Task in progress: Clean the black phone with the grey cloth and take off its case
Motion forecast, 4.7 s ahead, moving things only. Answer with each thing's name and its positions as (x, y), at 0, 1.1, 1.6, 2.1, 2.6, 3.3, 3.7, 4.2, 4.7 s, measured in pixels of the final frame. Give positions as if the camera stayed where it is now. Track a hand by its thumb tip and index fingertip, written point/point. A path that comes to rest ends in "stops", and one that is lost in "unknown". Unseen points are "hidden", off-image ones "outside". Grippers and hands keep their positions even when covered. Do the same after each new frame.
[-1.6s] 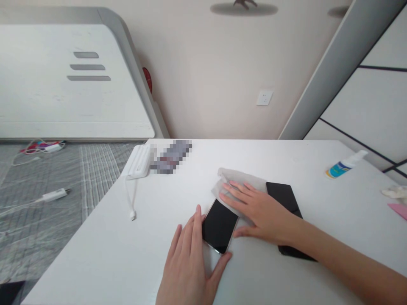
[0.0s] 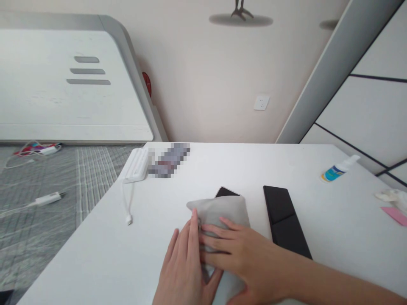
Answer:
black phone with pink metallic edges: (219, 222) (216, 234) (220, 220) (218, 225) (215, 232) (219, 234) (215, 235) (219, 241) (222, 251)
grey cloth: (223, 222) (232, 204) (225, 222) (237, 195) (233, 204) (260, 178) stops
clear phone case: hidden (217, 237) (218, 233) (219, 229) (216, 236) (220, 237) (216, 237) (220, 242) (223, 250)
left hand: (219, 253)/(198, 216) (223, 250)/(196, 214) (223, 252)/(197, 214) (223, 251)/(196, 214) (223, 252)/(198, 214) (214, 263)/(200, 217) (209, 246)/(202, 208) (218, 255)/(207, 212) (219, 267)/(215, 226)
right hand: outside/(195, 247) (227, 264)/(212, 212) (229, 289)/(204, 232) (227, 249)/(216, 202) (226, 279)/(209, 213) (258, 173)/(251, 165) (239, 200)/(228, 192) (242, 217)/(225, 214) (249, 233)/(238, 234)

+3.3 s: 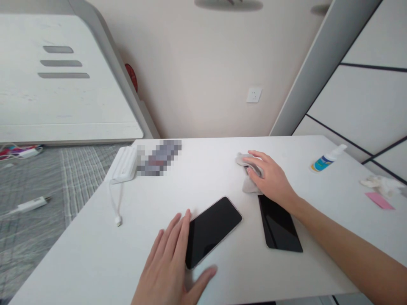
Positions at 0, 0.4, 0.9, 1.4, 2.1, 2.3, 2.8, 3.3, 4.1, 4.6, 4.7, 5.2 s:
black phone with pink metallic edges: (211, 230) (206, 232) (210, 238) (214, 248) (212, 249) (202, 233) (200, 231) (201, 230) (201, 238) (157, 236) (172, 234) (195, 245)
clear phone case: (212, 233) (208, 234) (211, 238) (215, 246) (213, 247) (204, 232) (202, 230) (202, 230) (208, 234) (201, 198) (202, 193) (199, 196)
left hand: (206, 259)/(190, 216) (201, 243)/(192, 206) (210, 251)/(197, 210) (212, 262)/(205, 223) (209, 263)/(199, 222) (203, 244)/(188, 207) (204, 240)/(186, 206) (206, 242)/(190, 205) (204, 252)/(193, 212) (167, 267)/(157, 216) (174, 264)/(167, 216) (188, 255)/(192, 238)
right hand: (250, 167)/(243, 160) (230, 196)/(219, 188) (232, 213)/(216, 211) (240, 228)/(229, 230) (235, 222)/(222, 224) (234, 224)/(213, 214) (235, 231)/(210, 211) (238, 233)/(212, 217) (239, 239)/(209, 220) (226, 206)/(218, 179) (227, 205)/(223, 173) (249, 170)/(251, 158)

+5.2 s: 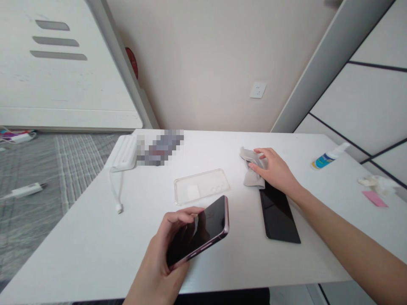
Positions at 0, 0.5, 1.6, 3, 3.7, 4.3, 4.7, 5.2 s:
black phone with pink metallic edges: (198, 233) (204, 233) (210, 238) (207, 248) (209, 248) (217, 228) (215, 232) (208, 249)
grey cloth: (252, 168) (245, 168) (218, 213) (219, 228) (225, 207) (237, 211) (234, 215) (222, 210)
left hand: (190, 242)/(196, 226) (200, 242)/(208, 225) (213, 239)/(219, 248) (213, 235)/(219, 238) (211, 238)/(215, 254) (218, 235)/(223, 229) (215, 236)/(221, 238) (210, 239)/(216, 254)
right hand: (252, 164)/(253, 153) (253, 159)/(256, 167) (217, 259)/(202, 213) (214, 287)/(199, 218) outside/(198, 228) (213, 270)/(213, 195) (215, 283)/(207, 203) (216, 301)/(194, 229)

